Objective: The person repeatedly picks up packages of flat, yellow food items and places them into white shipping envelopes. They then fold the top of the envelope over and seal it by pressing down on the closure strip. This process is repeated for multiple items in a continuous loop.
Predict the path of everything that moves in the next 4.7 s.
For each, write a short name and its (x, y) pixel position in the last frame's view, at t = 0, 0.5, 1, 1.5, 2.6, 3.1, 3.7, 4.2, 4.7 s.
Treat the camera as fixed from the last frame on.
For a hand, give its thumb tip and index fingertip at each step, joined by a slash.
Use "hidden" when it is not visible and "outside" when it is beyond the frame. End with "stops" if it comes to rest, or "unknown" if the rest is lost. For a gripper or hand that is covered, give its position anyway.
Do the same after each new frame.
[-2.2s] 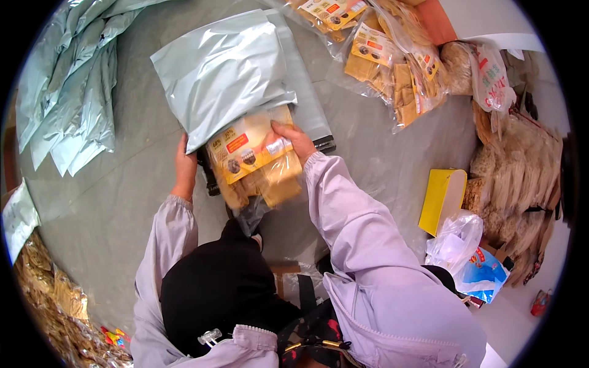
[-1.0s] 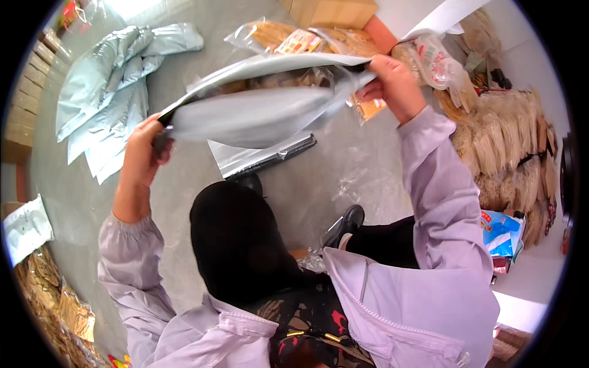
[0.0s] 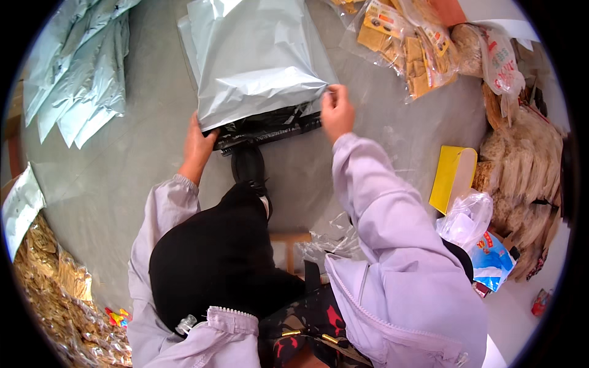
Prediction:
white shipping envelope: (258, 60) (268, 58) (270, 72) (271, 72) (267, 75) (263, 79) (265, 83) (270, 82) (266, 79)
left hand: (213, 126)/(199, 106) (215, 119)/(209, 101) (215, 131)/(214, 121) (231, 131)/(221, 118) (214, 141)/(212, 125) (220, 136)/(221, 137) (219, 138)/(220, 138) (218, 137)/(221, 136) (227, 131)/(226, 131)
right hand: (326, 96)/(327, 91) (303, 117)/(306, 105) (354, 144)/(350, 138) (247, 125)/(242, 115) (336, 106)/(340, 111) (333, 103)/(335, 99) (220, 151)/(222, 148) (337, 228)/(337, 226) (288, 135)/(283, 132)

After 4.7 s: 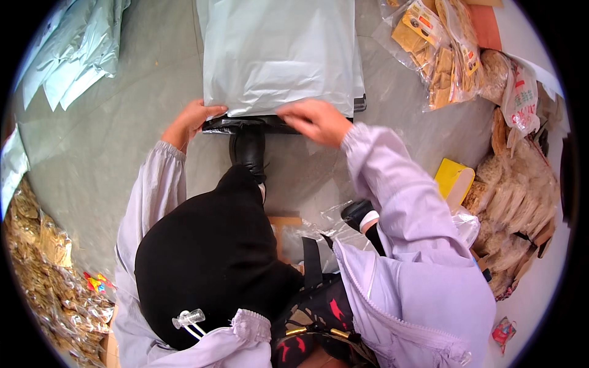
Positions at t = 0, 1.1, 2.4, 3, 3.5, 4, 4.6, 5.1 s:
white shipping envelope: (279, 57) (277, 37) (276, 24) (271, 17) outside (62, 131) (101, 104) (101, 104)
clear package of yellow food: (419, 30) (419, 30) (419, 30) (419, 30) (419, 30) (419, 30) (419, 30) (411, 54)
left hand: (225, 108)/(223, 107) (207, 105)/(211, 107) (199, 67)/(196, 66) (219, 63)/(211, 46) (221, 72)/(250, 73) (105, 149)/(113, 131) (203, 105)/(195, 97) (252, 109)/(257, 88)
right hand: (295, 125)/(289, 120) (356, 89)/(353, 85) (352, 64)/(360, 65) (331, 57)/(340, 48) outside (189, 54)/(187, 11) (391, 62)/(390, 70) (391, 117)/(387, 121)

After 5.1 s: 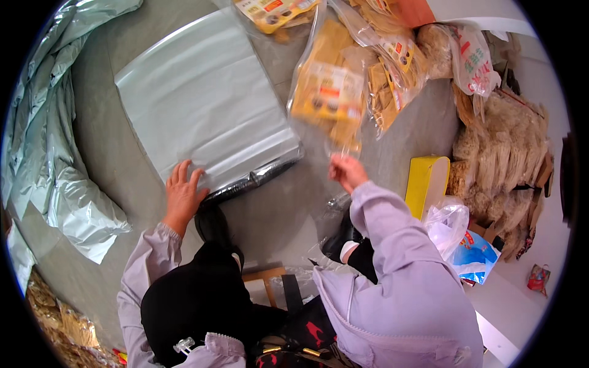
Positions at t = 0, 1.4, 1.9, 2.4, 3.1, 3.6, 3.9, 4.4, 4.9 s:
white shipping envelope: (210, 110) (201, 119) (204, 113) (196, 100) (183, 110) (197, 93) (206, 114) (201, 118) (137, 74)
clear package of yellow food: (329, 85) (313, 202) (300, 226) (229, 243) (236, 223) (215, 199) (233, 193) (235, 196) outside
left hand: (205, 192)/(202, 173) (222, 182)/(223, 179) (209, 163)/(206, 163) (197, 132)/(201, 133) (198, 166)/(202, 148) (174, 179)/(172, 168) (180, 203)/(181, 191) (177, 205)/(180, 198) unknown
right hand: (336, 152)/(333, 156) (364, 215)/(352, 192) (338, 237)/(331, 207) (264, 237)/(251, 201) (247, 183)/(234, 169) (235, 144)/(219, 145) (247, 149)/(248, 138) (283, 166)/(279, 154) unknown

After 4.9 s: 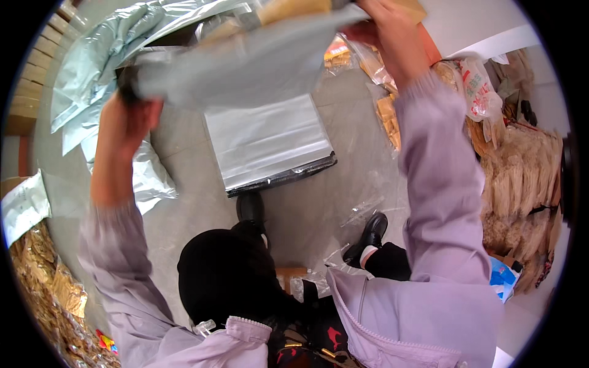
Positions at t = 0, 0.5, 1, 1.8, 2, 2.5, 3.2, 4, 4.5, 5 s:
white shipping envelope: (244, 64) (260, 94) (256, 128) (260, 136) (261, 136) (262, 139) (264, 142) (261, 148) stops
left hand: (133, 76)/(146, 76) (194, 146)/(198, 144) (230, 193)/(229, 191) (222, 192)/(224, 186) (220, 193)/(223, 187) (214, 191)/(212, 176) (231, 187)/(233, 187) (230, 197)/(231, 195) stops
right hand: (364, 4)/(349, 8) (345, 100)/(339, 104) (271, 171)/(272, 165) (261, 180)/(254, 172) (281, 178)/(276, 169) (322, 177)/(321, 163) (324, 158)/(329, 159) (230, 208)/(232, 205) stops

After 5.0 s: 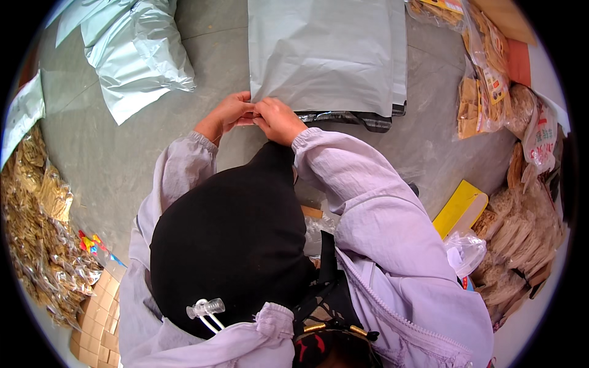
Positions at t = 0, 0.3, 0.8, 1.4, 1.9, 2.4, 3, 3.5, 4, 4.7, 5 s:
white shipping envelope: (319, 60) (319, 58) (316, 57) (315, 52) (319, 43) (320, 35) (319, 33) (322, 30) (319, 16) hidden hidden
left hand: (259, 106)/(261, 101) (258, 105)/(261, 100) (257, 97)/(257, 98) (256, 99)/(256, 98) (245, 91)/(245, 82) (247, 87)/(254, 84) (288, 95)/(287, 93) (276, 79)/(288, 62) (271, 57)/(269, 57) unknown
right hand: (257, 120)/(259, 116) (311, 156)/(316, 154) (341, 131)/(348, 133) (390, 117)/(366, 102) (389, 101)/(394, 96) (390, 72)/(394, 80) (386, 66)/(391, 77) (381, 74)/(384, 61) (365, 54)/(368, 61) (445, 30)/(433, 28) (416, 21)/(406, 31)

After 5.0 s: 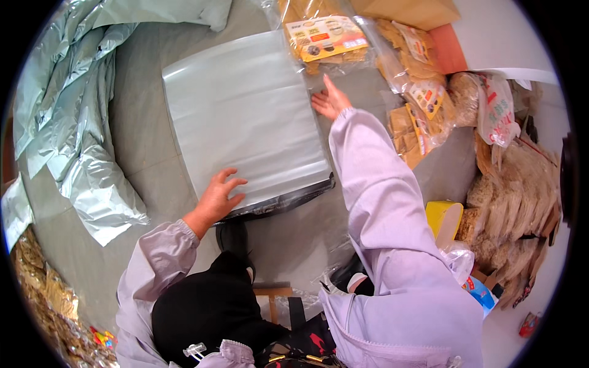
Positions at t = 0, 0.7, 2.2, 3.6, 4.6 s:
white shipping envelope: (247, 124) (247, 124) (223, 131) (206, 142) (213, 130)
clear package of yellow food: (322, 32) (277, 178) (301, 210) (274, 249) (264, 197)
left hand: (239, 193)/(242, 181) (234, 186)/(235, 175) (234, 167)/(240, 161) (241, 160)/(241, 146) (204, 182)/(199, 169)
right hand: (324, 78)/(320, 90) (312, 152)/(324, 147) (327, 208)/(330, 188) (265, 210)/(253, 187) (278, 158)/(277, 133)

